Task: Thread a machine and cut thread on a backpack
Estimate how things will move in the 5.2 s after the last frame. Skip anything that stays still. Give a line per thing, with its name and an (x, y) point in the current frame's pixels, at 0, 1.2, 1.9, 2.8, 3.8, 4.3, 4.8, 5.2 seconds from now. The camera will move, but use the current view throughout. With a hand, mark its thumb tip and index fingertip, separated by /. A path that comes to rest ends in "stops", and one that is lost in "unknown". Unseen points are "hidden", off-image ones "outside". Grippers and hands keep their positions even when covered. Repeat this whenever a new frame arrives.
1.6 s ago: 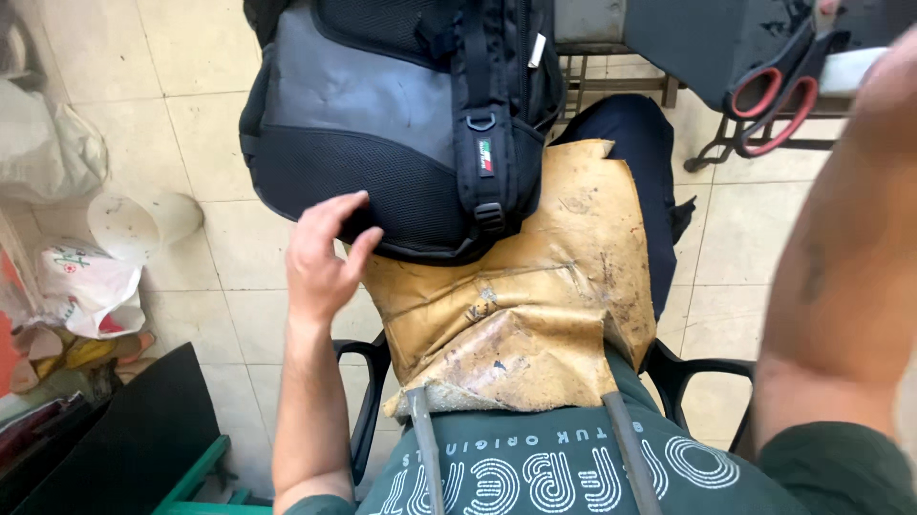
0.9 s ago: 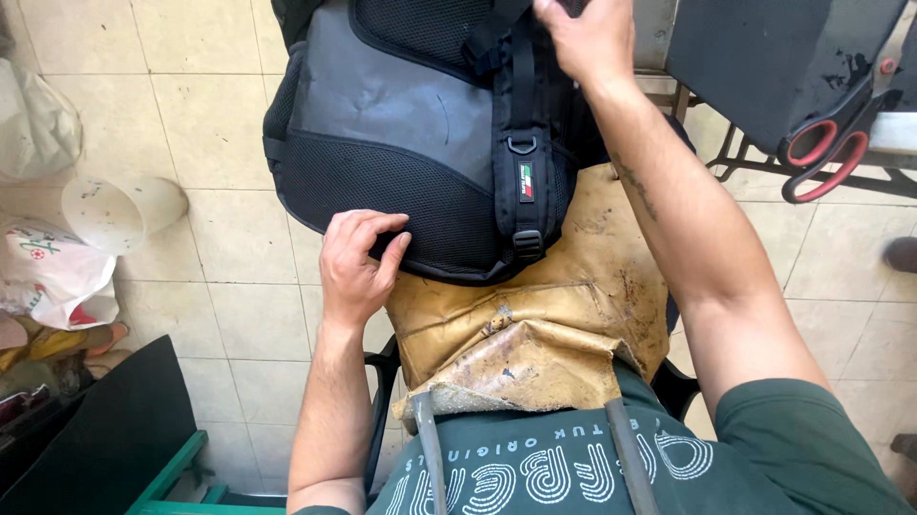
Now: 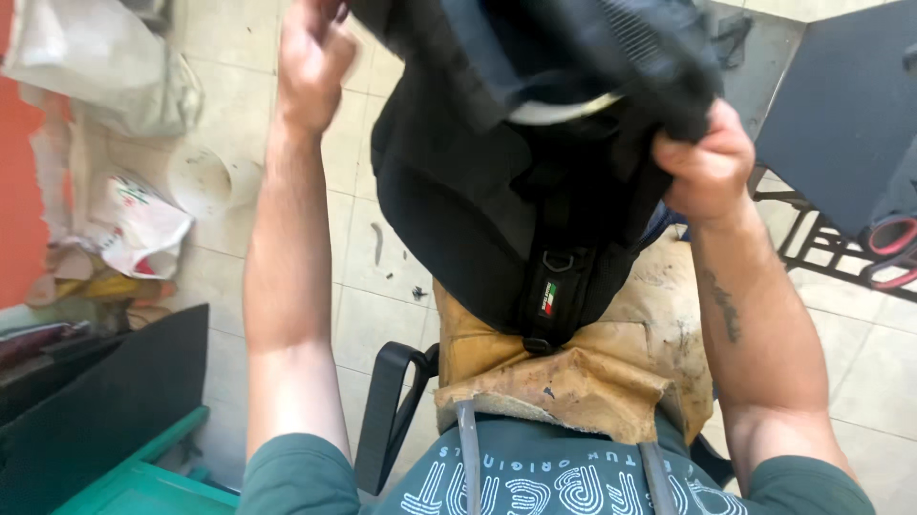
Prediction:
black backpack with blue-grey lining: (523, 150) (558, 459) (574, 445) (559, 430) (568, 400) (569, 397) (601, 322) (623, 242)
left hand: (360, 56)/outside outside/(415, 494) outside outside (529, 496)/(515, 466) (536, 478)/(527, 457) (580, 379)/(573, 359) (619, 276)/(622, 260)
right hand: (657, 145)/(661, 99) (633, 504)/(637, 487) (656, 478)/(654, 461) (695, 468)/(690, 441) (666, 441)/(662, 431) (662, 439)/(661, 427) (669, 365)/(668, 367) (683, 278)/(683, 274)

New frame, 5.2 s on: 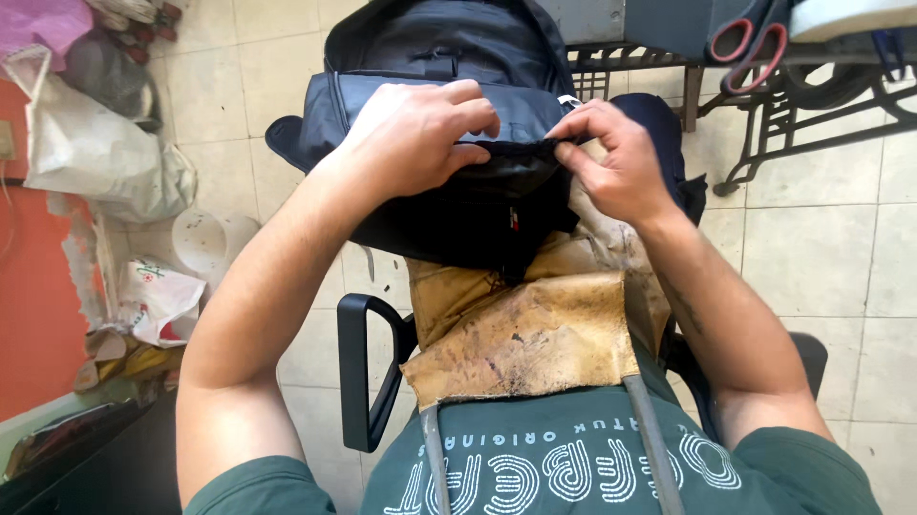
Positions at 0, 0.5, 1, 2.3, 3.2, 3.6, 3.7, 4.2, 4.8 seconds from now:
black backpack with blue-grey lining: (480, 122) (463, 82) (457, 89) (464, 96) (433, 108) (440, 114) (439, 117) (446, 109) (452, 111)
left hand: (486, 154)/(483, 138) (473, 123)/(463, 119) (444, 92)/(434, 119) (461, 139)/(454, 136) (427, 153)/(422, 154) (445, 177)/(432, 176) (442, 177)/(431, 178) (450, 160)/(442, 158) (433, 167)/(437, 158)
right hand: (557, 145)/(553, 140) (511, 112)/(507, 108) (495, 125)/(499, 120) (476, 137)/(488, 134) (458, 165)/(460, 156) (457, 172)/(463, 164) (458, 174)/(461, 165) (468, 156)/(473, 150) (477, 153)/(479, 146)

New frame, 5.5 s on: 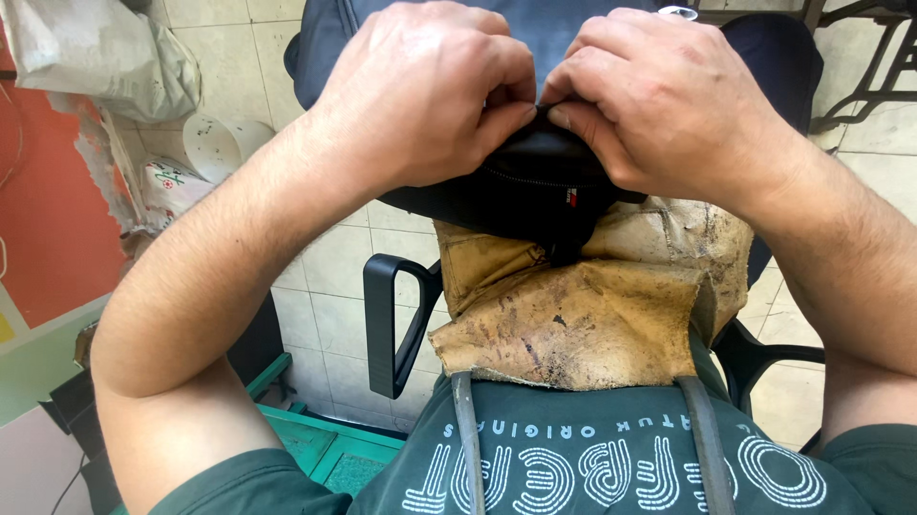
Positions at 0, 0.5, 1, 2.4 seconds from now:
left hand: (523, 110)/(509, 100) (527, 104)/(490, 86) (508, 78)/(489, 69) (540, 70)/(498, 52)
right hand: (552, 105)/(560, 96) (561, 78)/(566, 74) (546, 58)/(554, 53) (552, 54)/(576, 52)

